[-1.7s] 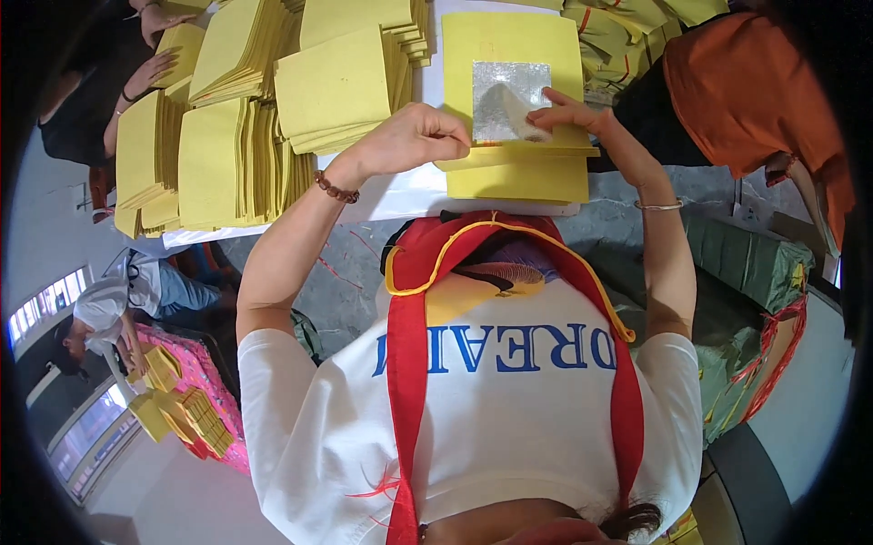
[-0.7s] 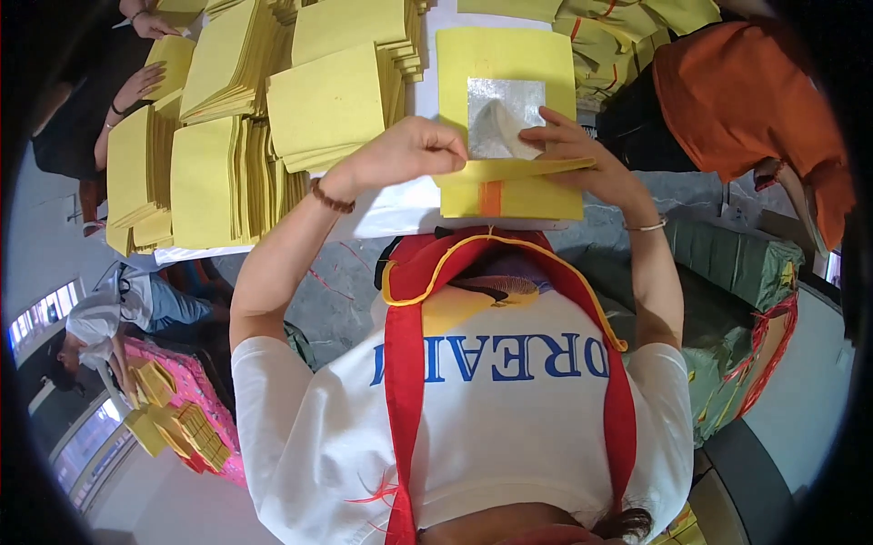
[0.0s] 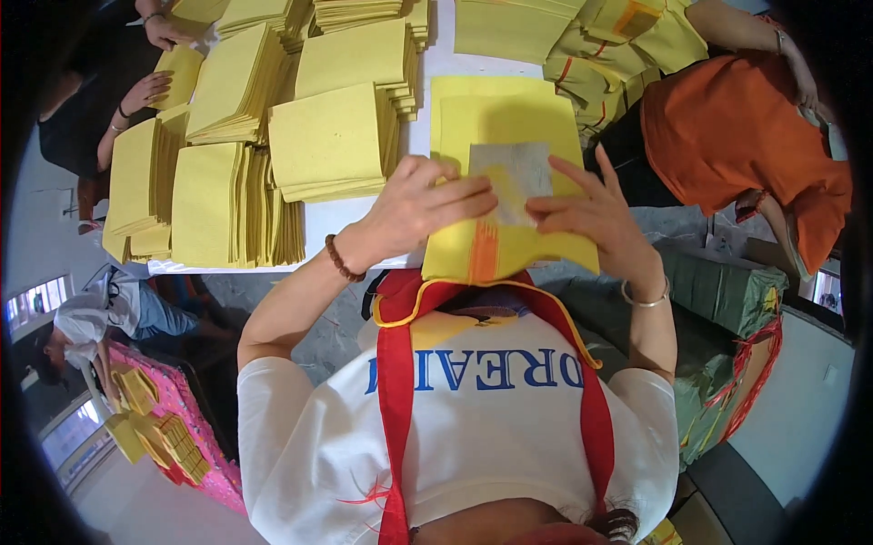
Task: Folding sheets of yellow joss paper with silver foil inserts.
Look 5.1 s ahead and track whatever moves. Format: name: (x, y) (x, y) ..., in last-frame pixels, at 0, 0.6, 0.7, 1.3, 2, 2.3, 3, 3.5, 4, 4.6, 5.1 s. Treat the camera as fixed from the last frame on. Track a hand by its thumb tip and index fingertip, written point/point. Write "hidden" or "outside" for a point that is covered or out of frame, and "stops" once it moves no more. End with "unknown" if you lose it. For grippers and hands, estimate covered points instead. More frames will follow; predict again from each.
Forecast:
yellow joss paper sheets with silver foil: (507, 184) (515, 173) (511, 169) (507, 166) (502, 164) (503, 167) (505, 168) (517, 153) (332, 140) (208, 193) (221, 198)
left hand: (454, 215)/(487, 200) (474, 192)/(477, 179) (475, 178)/(474, 151) (467, 173)/(436, 121) (528, 221)/(543, 169) (507, 194)/(526, 145) (499, 219)/(512, 162) (499, 220)/(508, 173) (317, 188)/(313, 152) (183, 192)/(170, 169) (232, 186)/(214, 179)
right hand: (555, 234)/(547, 224) (550, 208)/(551, 178) (550, 197)/(561, 162) (546, 190)/(558, 157) (527, 223)/(545, 178) (498, 256)/(514, 207) (559, 191)/(554, 186) (563, 167)/(558, 145) (419, 225)/(413, 180) (483, 213)/(469, 197) (530, 195)/(520, 177)

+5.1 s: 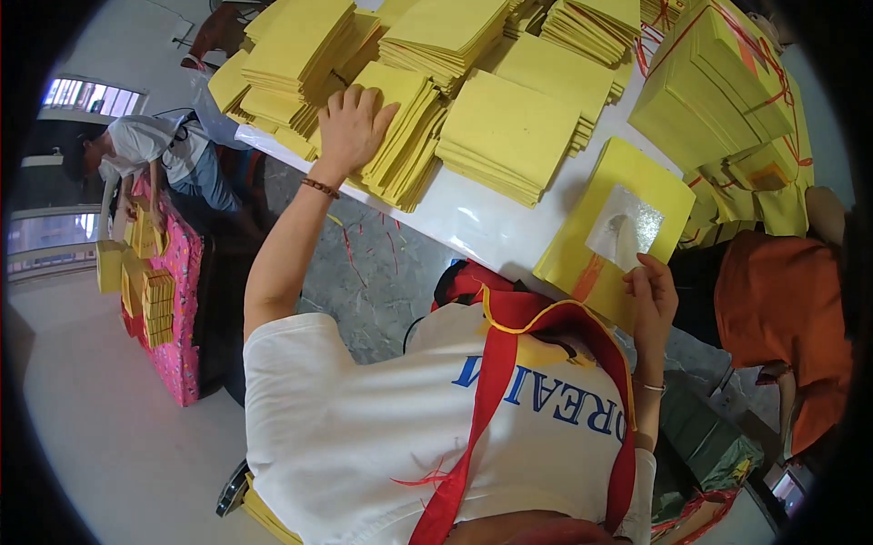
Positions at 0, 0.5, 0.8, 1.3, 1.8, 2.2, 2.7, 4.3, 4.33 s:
yellow joss paper sheets with silver foil: (377, 112) (363, 104) stops
yellow joss paper sheets with silver foil: (621, 229) (621, 229) (621, 229) (618, 228) (620, 228) (624, 223) (626, 222) (612, 256) (614, 256)
left hand: (389, 108)/(373, 92) (366, 89)/(354, 74) (478, 163)/(483, 133) (553, 280)/(566, 269) (568, 267)/(566, 261) (570, 253)/(564, 252) (569, 247)/(564, 250) (571, 278)/(592, 270) (571, 275)/(594, 267)
right hand: (637, 273)/(637, 255) (658, 271)/(658, 253) (620, 279)/(631, 252) (609, 279)/(612, 253) (611, 275)/(609, 256) (646, 272)/(619, 264) (687, 278)/(632, 259) (628, 321)/(627, 299) (629, 320)/(629, 297)

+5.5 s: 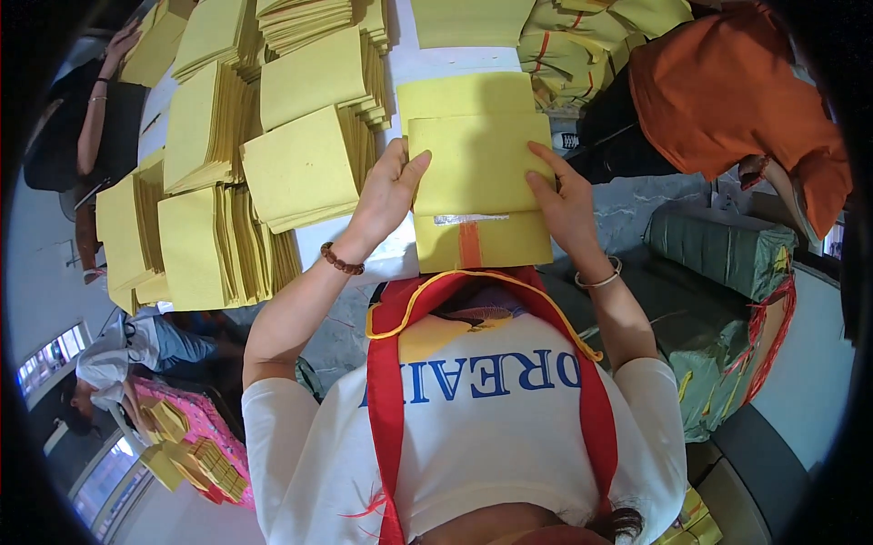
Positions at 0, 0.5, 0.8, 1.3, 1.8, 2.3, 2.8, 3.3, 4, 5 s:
yellow joss paper sheets with silver foil: (480, 163) (478, 163) (479, 160) (480, 164) (478, 165) (499, 165) (421, 158) (173, 255) (202, 238) (187, 260)
left hand: (424, 153)/(423, 154) (514, 213)/(527, 157) (515, 210)/(522, 151) (471, 160)/(469, 119) (471, 230)/(480, 179) (468, 194)/(480, 163) (350, 210)/(276, 178) (151, 275)/(142, 241) (183, 239)/(173, 220) (445, 260)/(470, 214)
right hand: (529, 176)/(530, 148) (529, 175)/(530, 147) (528, 184)/(537, 147) (498, 218)/(496, 173) (498, 143)/(491, 118) (499, 117)/(492, 94) (448, 110)/(445, 47) (414, 124)/(395, 96) (499, 122)/(484, 108) (504, 227)/(489, 201)

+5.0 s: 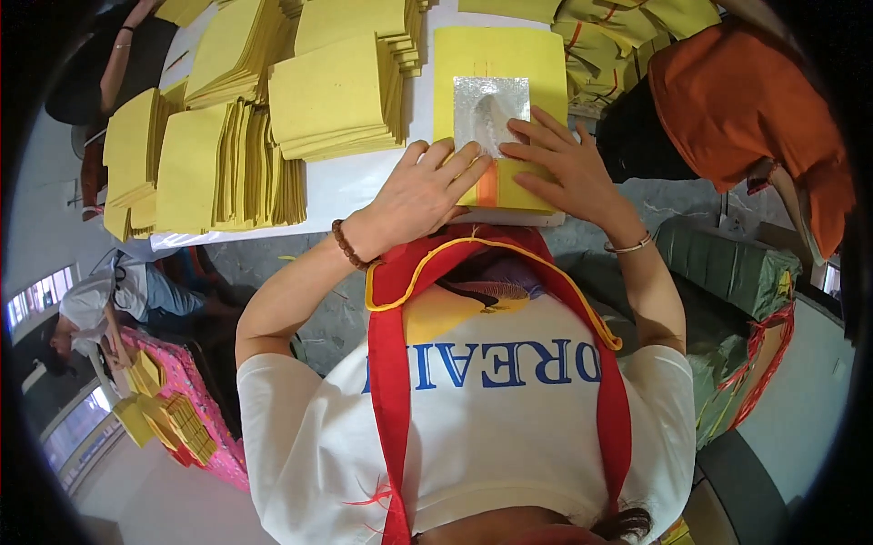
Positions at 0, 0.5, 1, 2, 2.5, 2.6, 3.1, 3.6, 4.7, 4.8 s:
yellow joss paper sheets with silver foil: (495, 117) (491, 115) (492, 109) (494, 109) (494, 108) (494, 108) (493, 108) (494, 107) (500, 163) (499, 163)
left hand: (457, 204)/(489, 156) (458, 198)/(455, 189) (460, 164)/(454, 162) (452, 161)/(452, 171) (452, 160)/(454, 170) (452, 160)/(453, 169) (454, 163)/(453, 173) (456, 161)/(455, 170) (452, 205)/(470, 191) (458, 197)/(466, 184)
right hand: (521, 178)/(508, 150) (516, 179)/(496, 149) (546, 146)/(514, 153) (576, 150)/(520, 132) (552, 203)/(517, 137) (552, 200)/(517, 135) (593, 150)/(523, 116) (543, 180)/(517, 138) (554, 220)/(534, 192) (555, 220)/(536, 190)

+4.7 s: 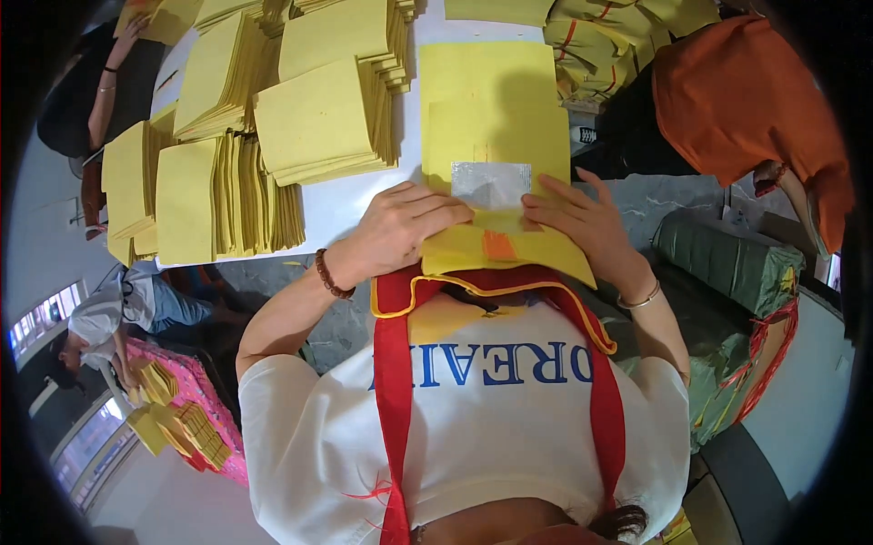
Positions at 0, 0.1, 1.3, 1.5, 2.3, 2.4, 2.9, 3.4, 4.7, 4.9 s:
yellow joss paper sheets with silver foil: (494, 184) (493, 184) (499, 157) (496, 157) (498, 157) (497, 155) (516, 191) (346, 107) (216, 189) (214, 190)
left hand: (445, 231)/(463, 217) (451, 223)/(459, 210) (436, 167)/(431, 113) (525, 183)/(544, 134) (499, 190)/(510, 145) (500, 210)/(519, 163) (503, 212)/(521, 192) (235, 210)/(188, 178) (197, 198)/(185, 184) (191, 197)/(195, 185)
right hand: (550, 240)/(529, 213) (550, 240)/(530, 212) (541, 181)/(544, 143) (540, 181)/(544, 144) (518, 205)/(517, 158) (522, 204)/(521, 157) (595, 137)/(589, 95) (377, 110)/(378, 44) (235, 192)/(250, 179) (232, 182)/(249, 177)

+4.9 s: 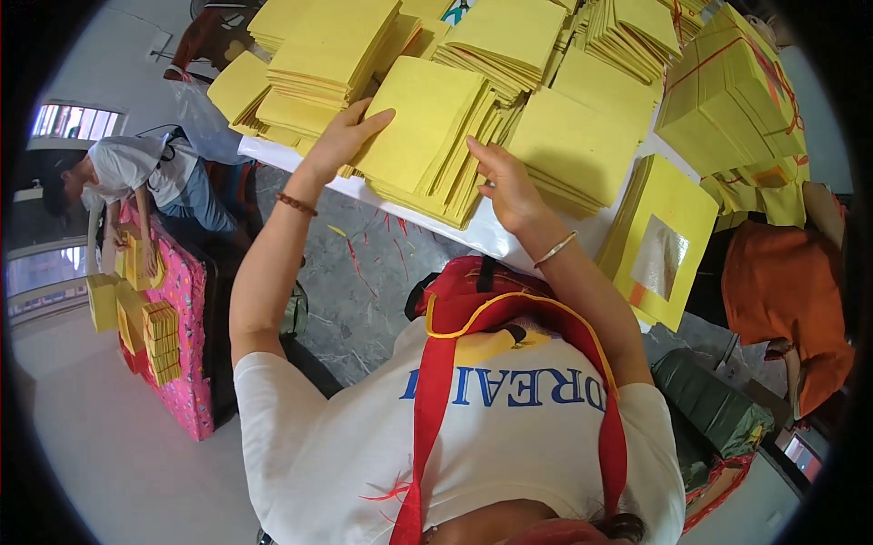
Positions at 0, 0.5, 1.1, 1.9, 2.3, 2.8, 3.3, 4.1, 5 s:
stack of folded yellow joss paper: (430, 139) (426, 138) (505, 148) (692, 241) (735, 277) (728, 269) (723, 268) (722, 264) (720, 253)
left hand: (389, 109)/(381, 101) (396, 114)/(385, 103) (399, 106)/(447, 101) (651, 311)/(646, 161) (706, 258)/(699, 162) (685, 238)/(715, 184) (692, 247)/(712, 211) (696, 252)/(704, 220) (694, 265)/(714, 225)
right hand: (472, 135)/(463, 139) (442, 129)/(441, 116) (551, 167)/(516, 149) unknown

